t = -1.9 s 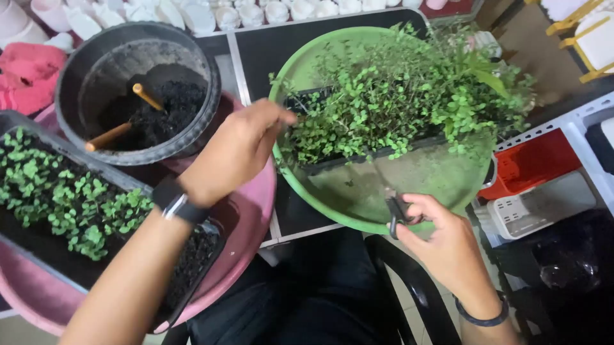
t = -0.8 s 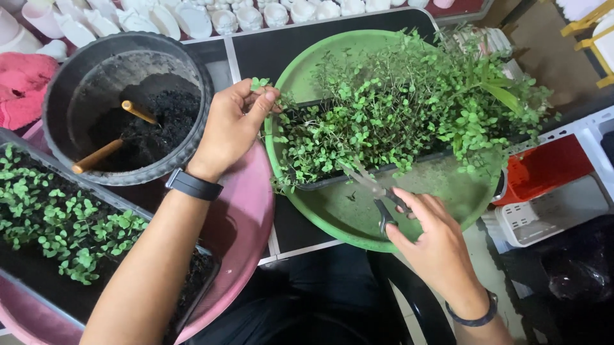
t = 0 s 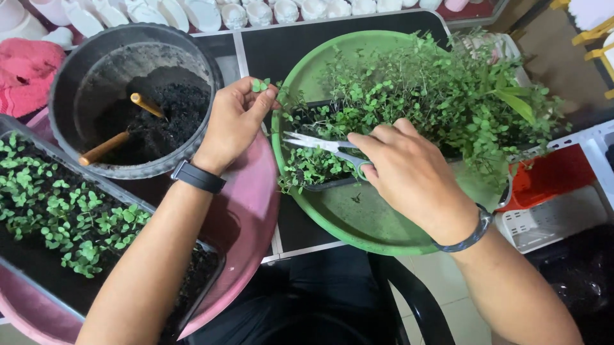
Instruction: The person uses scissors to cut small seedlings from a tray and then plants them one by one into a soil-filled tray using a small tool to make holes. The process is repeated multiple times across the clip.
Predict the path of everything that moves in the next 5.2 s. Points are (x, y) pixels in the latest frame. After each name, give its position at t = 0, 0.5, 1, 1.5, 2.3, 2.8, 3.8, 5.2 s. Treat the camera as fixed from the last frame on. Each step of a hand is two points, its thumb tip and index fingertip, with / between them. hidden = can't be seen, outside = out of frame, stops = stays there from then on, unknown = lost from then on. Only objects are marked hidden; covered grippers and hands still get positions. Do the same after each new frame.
scissors with black and gray handles: (332, 147) (337, 153) (355, 137) (343, 139) (297, 79) (327, 76) (319, 87) (307, 93)
small green seedling cutting: (264, 86) (258, 88) (252, 93) (269, 104) (275, 100) (292, 99) stops
left hand: (275, 92)/(275, 98) (270, 90)/(267, 100) (264, 95)/(264, 91) (259, 119)/(266, 106) (269, 96)/(267, 86) (291, 109)/(294, 98) (311, 123)/(304, 115) (305, 119)/(303, 116)
right hand: (366, 167)/(353, 137) (373, 172)/(358, 140) (386, 162)/(378, 127) (378, 161)/(363, 126) (293, 116)/(302, 91) (310, 107)/(322, 81) (309, 122)/(321, 98) (304, 128)/(312, 100)

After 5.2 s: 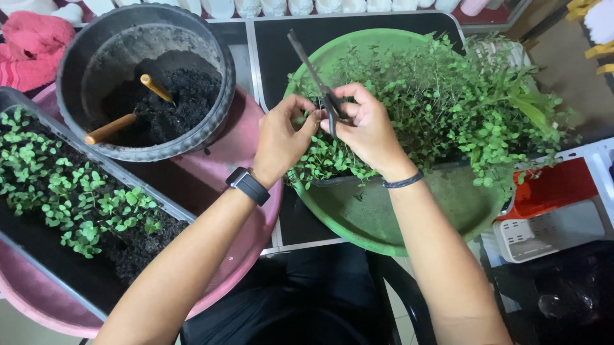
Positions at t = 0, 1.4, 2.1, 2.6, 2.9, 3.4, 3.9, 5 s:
scissors with black and gray handles: (321, 88) (379, 106) (378, 120) (377, 122) (380, 122) (378, 124) (377, 126) (345, 141)
small green seedling cutting: (305, 94) (303, 89) (298, 83) (300, 94) (300, 93) (302, 94) (302, 93) (211, 51)
left hand: (317, 114)/(315, 111) (322, 120)/(321, 120) (320, 120)/(312, 118) (323, 121)/(321, 119) (322, 121)/(321, 121) (325, 124)/(322, 118) (325, 123)/(320, 110) (195, 110)/(197, 99)
right hand: (316, 123)/(326, 95) (405, 135)/(398, 106) (411, 137)/(401, 115) (411, 140)/(399, 115) (415, 142)/(403, 117) (410, 143)/(399, 118) (409, 143)/(397, 120) (341, 186)/(339, 154)

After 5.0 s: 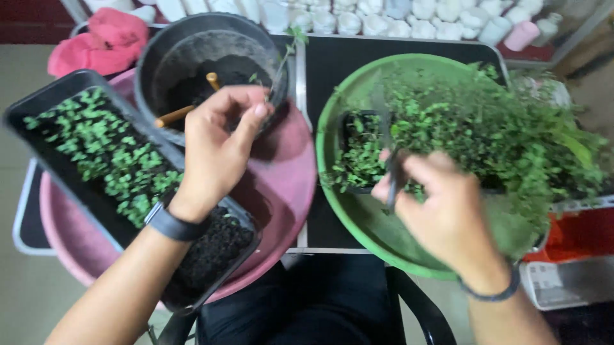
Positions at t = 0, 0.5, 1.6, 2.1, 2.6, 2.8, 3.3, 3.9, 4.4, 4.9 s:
scissors with black and gray handles: (390, 149) (290, 206) hidden hidden hidden hidden hidden hidden hidden hidden
small green seedling cutting: (286, 56) (164, 177) (102, 165) (205, 225) (194, 232) (168, 232) (109, 243) (110, 211) (115, 197) (152, 202)
thin metal planting tool: hidden hidden hidden hidden hidden hidden hidden hidden (159, 205) (176, 204)
left hand: (263, 104)/(265, 96) (163, 196)/(159, 185) (112, 206)/(112, 203) (187, 244)/(188, 248) (180, 255)/(179, 248) (157, 266)/(138, 222) (115, 251)/(107, 246) (125, 212)/(117, 208) (131, 201)/(129, 196) (151, 209)/(160, 201)
right hand: (381, 190)/(382, 160) (307, 229)/(304, 214) (274, 204)/(277, 200) (208, 243)/(212, 220) (186, 238)/(190, 237) (170, 247)/(172, 241) (140, 234)/(137, 231) (167, 207)/(160, 196) (169, 196)/(161, 199) (197, 198)/(201, 193)

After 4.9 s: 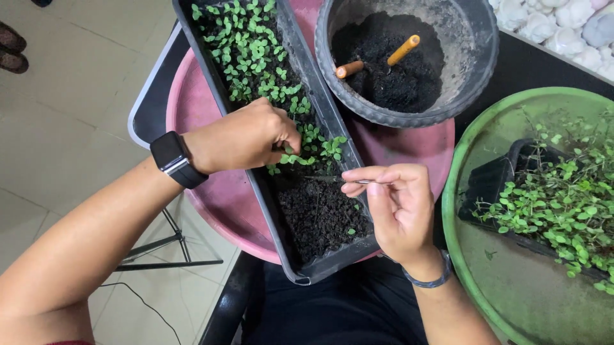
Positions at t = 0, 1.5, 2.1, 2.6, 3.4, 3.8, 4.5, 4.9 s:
small green seedling cutting: (288, 153) (299, 165) (299, 169) hidden hidden hidden hidden hidden
thin metal planting tool: (345, 180) (362, 191) (347, 188) (343, 184) (340, 182) (338, 182) (340, 189) (341, 187)
left hand: (284, 160)/(297, 157) (281, 155)/(285, 168) (287, 171)/(286, 172) (302, 189)/(303, 165) (316, 174)/(304, 167) (295, 170)/(292, 164) (299, 193)/(302, 171) (291, 174)/(293, 177)
right hand: (375, 186)/(379, 181) (383, 197)/(387, 196) (358, 192)/(362, 188) (353, 186)/(353, 184) (360, 183)/(357, 185) (360, 184)/(357, 187) (363, 188)/(358, 189) (370, 188)/(365, 188)

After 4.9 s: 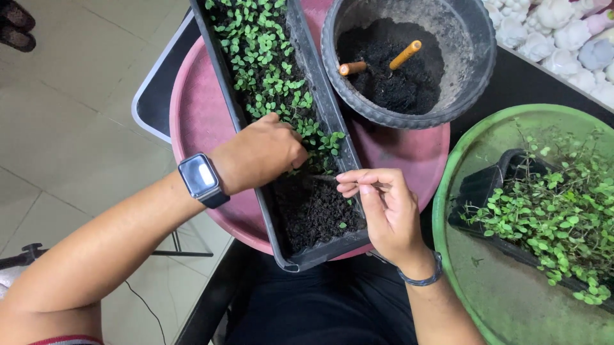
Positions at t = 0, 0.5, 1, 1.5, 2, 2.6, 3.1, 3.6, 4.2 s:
thin metal planting tool: (337, 179) (325, 183) (322, 177) (308, 173) (325, 179) (297, 169) (304, 171) (315, 169) (303, 166)
left hand: (289, 167)/(291, 170) (289, 160)/(284, 161) (283, 154)/(277, 156) (281, 150)/(278, 152) (258, 95)/(262, 94) (258, 86)/(249, 57) stops
right hand: (364, 182)/(359, 181) (352, 179)/(344, 180) (343, 185)/(337, 184) (325, 180)/(315, 181) (351, 186)/(350, 183) (319, 164)/(317, 168) (322, 165)/(321, 165) (334, 163)/(332, 158) (321, 164)/(316, 161)

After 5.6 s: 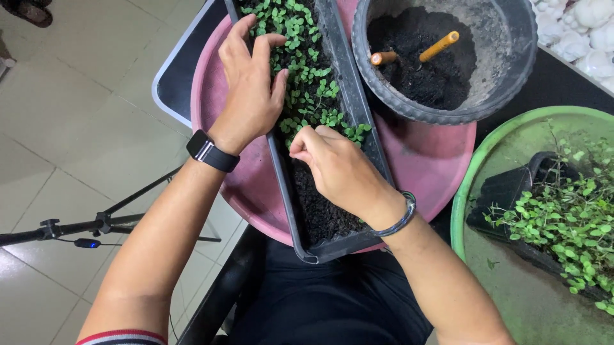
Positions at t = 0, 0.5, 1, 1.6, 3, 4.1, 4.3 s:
left hand: (280, 74)/(282, 43) (280, 74)/(280, 44) (280, 74)/(281, 44) (275, 80)/(283, 42) (274, 81)/(273, 31) (274, 81)/(273, 31) (265, 81)/(247, 17)
right hand: (304, 151)/(301, 154) (304, 148)/(305, 153) (306, 148)/(306, 152) (306, 143)/(305, 149) (293, 151)/(302, 161) stops

